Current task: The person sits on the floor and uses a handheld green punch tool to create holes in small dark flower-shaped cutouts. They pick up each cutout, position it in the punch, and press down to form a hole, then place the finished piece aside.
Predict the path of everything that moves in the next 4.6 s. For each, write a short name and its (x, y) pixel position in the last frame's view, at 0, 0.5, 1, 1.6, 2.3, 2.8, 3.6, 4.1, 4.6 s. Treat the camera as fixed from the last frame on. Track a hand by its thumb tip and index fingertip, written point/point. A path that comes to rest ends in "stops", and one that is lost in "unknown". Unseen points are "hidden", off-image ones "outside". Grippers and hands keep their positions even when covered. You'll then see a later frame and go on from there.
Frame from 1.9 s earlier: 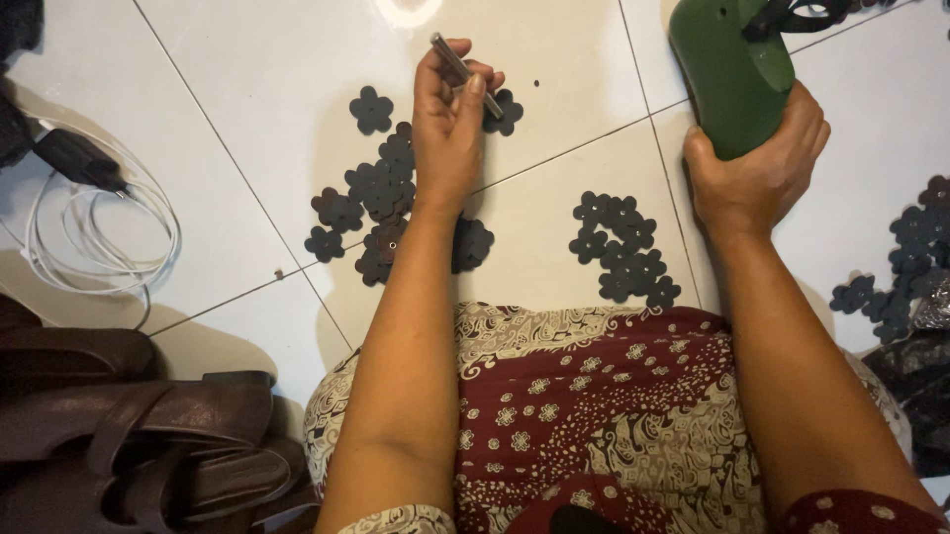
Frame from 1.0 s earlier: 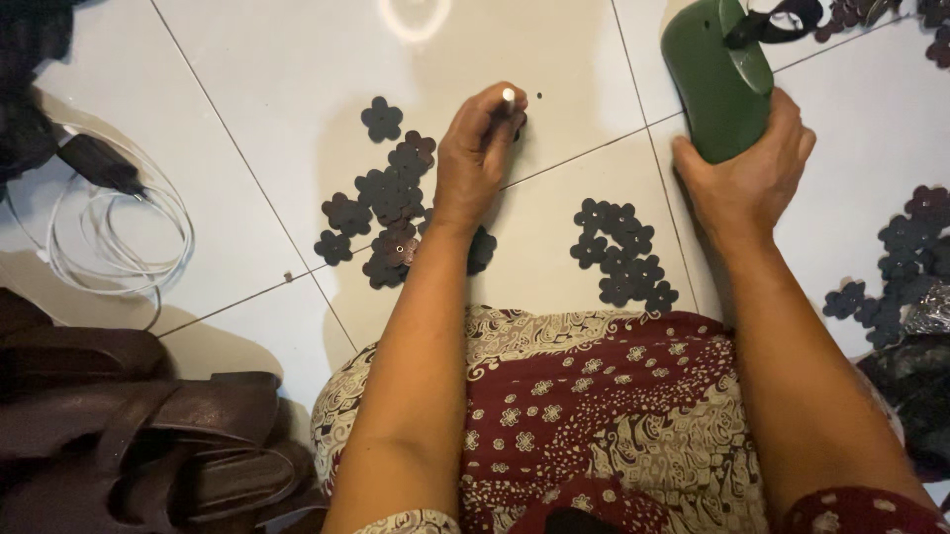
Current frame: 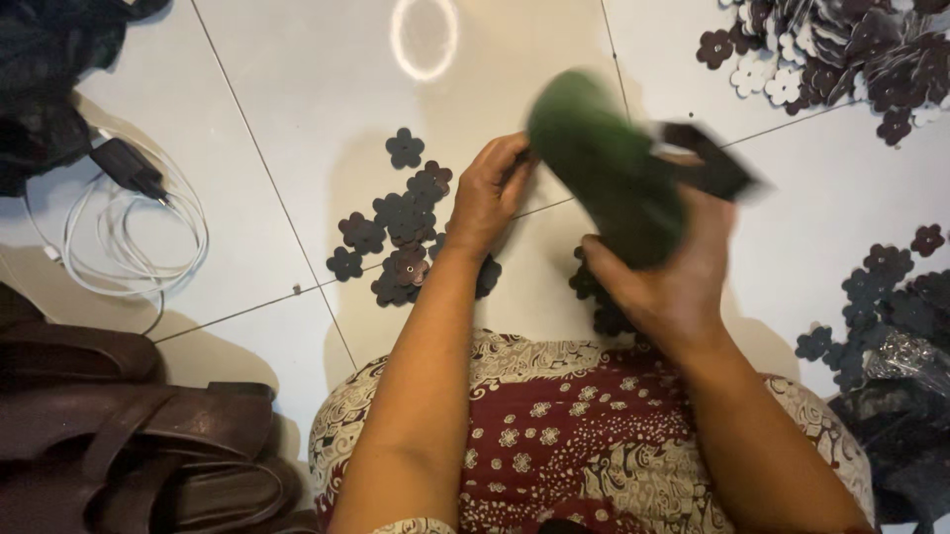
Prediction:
green plastic shoe last: (609, 166) (612, 171) (733, 184) (719, 184) (699, 186) (710, 189) (720, 185) stops
metal punch rod: (525, 154) (522, 133) (513, 132) (550, 166) (596, 298) (584, 251) (414, 154) (393, 148) (421, 168)
dark flower cutout: hidden hidden (520, 153) (559, 185) (613, 256) (604, 258) (593, 253) stops
dark brown flower cutout: (433, 179) (433, 179) (433, 179) (433, 179) (433, 179) (433, 179) (435, 180) (441, 149) (448, 148)
left hand: (531, 165)/(536, 137) (526, 146)/(527, 127) (528, 163)/(508, 132) (575, 195)/(557, 172) (599, 268)/(612, 276) (610, 267)/(608, 251) (433, 176)/(415, 156) (429, 140)/(425, 148) (443, 191)/(416, 178)
right hand: (580, 248)/(647, 167) (604, 238)/(669, 162) (700, 229)/(768, 193) (699, 224)/(769, 197) (684, 226)/(748, 196) (691, 228)/(758, 198) (703, 231)/(768, 201) stops

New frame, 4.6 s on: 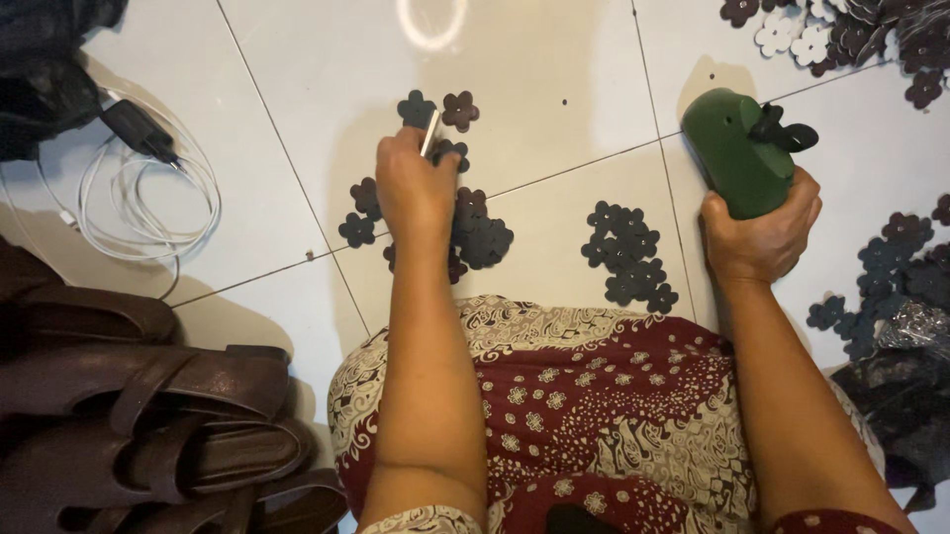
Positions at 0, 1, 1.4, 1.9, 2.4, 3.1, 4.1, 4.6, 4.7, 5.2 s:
green plastic shoe last: (738, 153) (735, 154) (732, 157) (726, 159) (724, 160) (726, 160) (725, 159) stops
metal punch rod: (430, 133) (450, 141) (460, 138) (457, 137) (459, 133) (518, 139) (471, 44) (502, 119) (478, 106) (486, 110)
dark flower cutout: (450, 157) (455, 155) (459, 154) (458, 152) (460, 147) (523, 148) (483, 65) (522, 129) stops
left hand: (452, 158)/(425, 144) (444, 156)/(437, 153) (458, 157)/(446, 152) (448, 158)/(445, 152) (446, 157)/(444, 149) (521, 148)/(514, 139) (487, 71)/(467, 47) (511, 131)/(502, 113) (497, 130)/(490, 101) (495, 99)/(481, 77)

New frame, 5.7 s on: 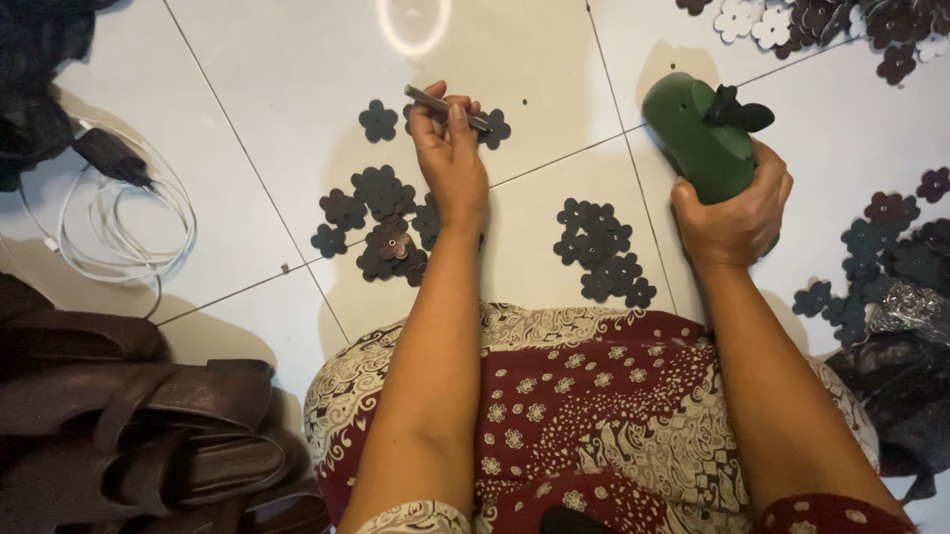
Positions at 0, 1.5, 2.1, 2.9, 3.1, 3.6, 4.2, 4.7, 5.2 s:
green plastic shoe last: (701, 138) (700, 133) (658, 115) (594, 107) (565, 115) (720, 158) (725, 142) stops
metal punch rod: (447, 108) (482, 113) (505, 111) (521, 105) (509, 115) (427, 80) (484, 104) (498, 102) (365, 149)
dark flower cutout: (493, 129) (493, 129) (493, 129) (493, 129) (493, 129) (493, 129) (496, 124) (552, 193) (552, 193)
left hand: (454, 103)/(441, 79) (495, 122)/(492, 100) (507, 122)/(503, 100) (517, 118)/(511, 96) (517, 117)/(510, 96) (460, 92)/(442, 81) (503, 130)/(486, 110) (499, 123)/(490, 110) (397, 187)/(363, 174)
right hand: (690, 188)/(750, 151) (678, 181)/(753, 141) (607, 210)/(691, 133) (565, 180)/(652, 103) (556, 190)/(630, 105) (697, 207)/(772, 166) (701, 190)/(774, 156) stops

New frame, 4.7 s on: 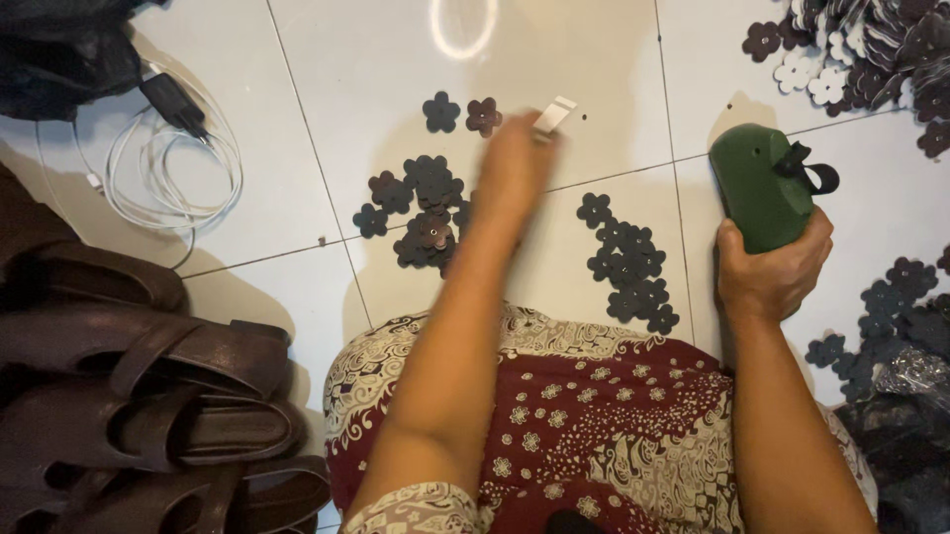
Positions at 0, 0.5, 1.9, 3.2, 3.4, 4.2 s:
metal punch rod: (552, 117) (415, 142) (484, 105) (511, 109) (512, 109) (538, 118)
dark flower cutout: hidden (435, 173) (510, 136) (548, 139) stops
left hand: (550, 137)/(542, 124) (440, 183)/(409, 165) (504, 134)/(491, 130) (529, 108)/(518, 83) (530, 110)/(520, 82) (551, 135)/(552, 118)

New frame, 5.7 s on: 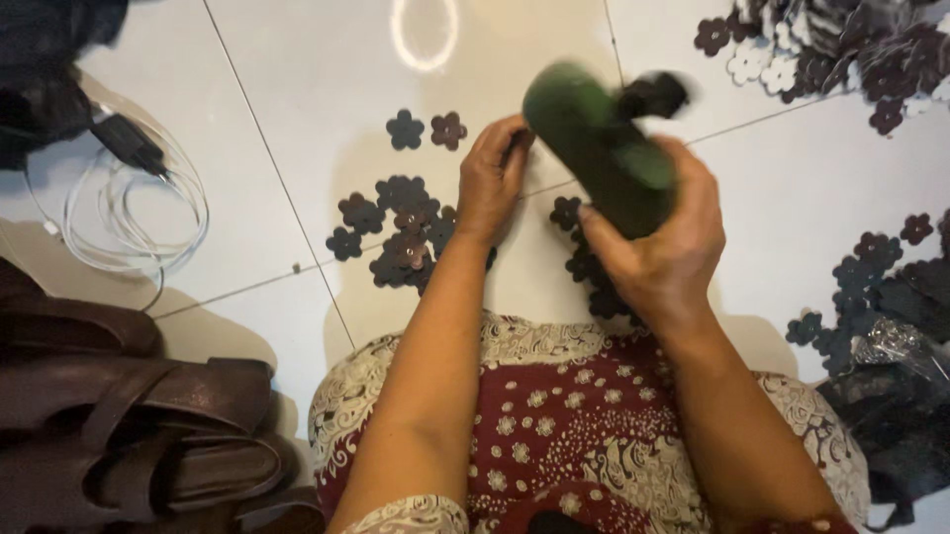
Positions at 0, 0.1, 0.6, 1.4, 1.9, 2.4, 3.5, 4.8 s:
green plastic shoe last: (601, 148) (626, 141) (718, 204) (727, 199) (723, 197) (720, 190) (743, 218) (525, 281)
metal punch rod: (524, 131) (530, 130) (452, 94) (504, 136) (546, 162) (423, 166) (444, 155) (425, 150)
dark flower cutout: (512, 143) (512, 143) (512, 143) (517, 148) (563, 183) (583, 217) hidden hidden
left hand: (526, 143)/(528, 122) (525, 142)/(529, 122) (477, 104)/(476, 85) (516, 146)/(503, 129) (560, 170)/(548, 167) (443, 186)/(434, 177) (458, 158)/(443, 151) (441, 153)/(426, 150)
right hand: (579, 207)/(662, 139) (580, 202)/(673, 136) (692, 255)/(771, 212) (705, 235)/(776, 211) (703, 232)/(769, 209) (698, 231)/(764, 203) (527, 303)/(541, 235) (523, 322)/(555, 270)

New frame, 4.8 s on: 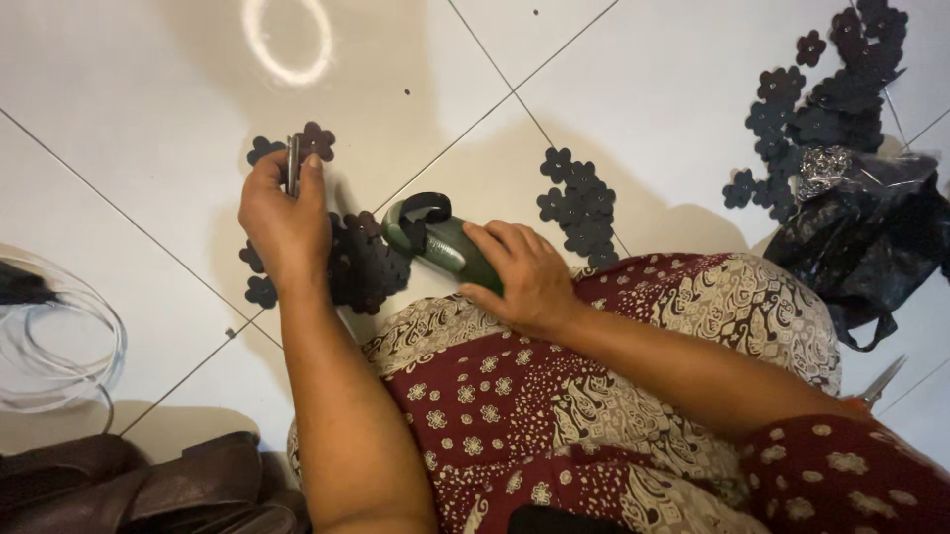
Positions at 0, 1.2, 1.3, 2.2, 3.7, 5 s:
green plastic shoe last: (453, 249) (478, 260) (478, 260) (507, 191) (580, 135) (580, 135)
metal punch rod: (294, 163) (273, 169) (272, 167) (220, 156) (346, 142) (363, 200)
left hand: (310, 160)/(297, 163) (290, 160)/(277, 163) (289, 158)/(275, 159) (233, 157)/(235, 141) (344, 129)/(332, 110) (377, 221)/(361, 207)
right hand: (464, 289)/(475, 227) (628, 250)/(589, 258) (657, 239)/(611, 235) (528, 233)/(532, 164) (449, 180)/(447, 142) (441, 183)/(439, 146)

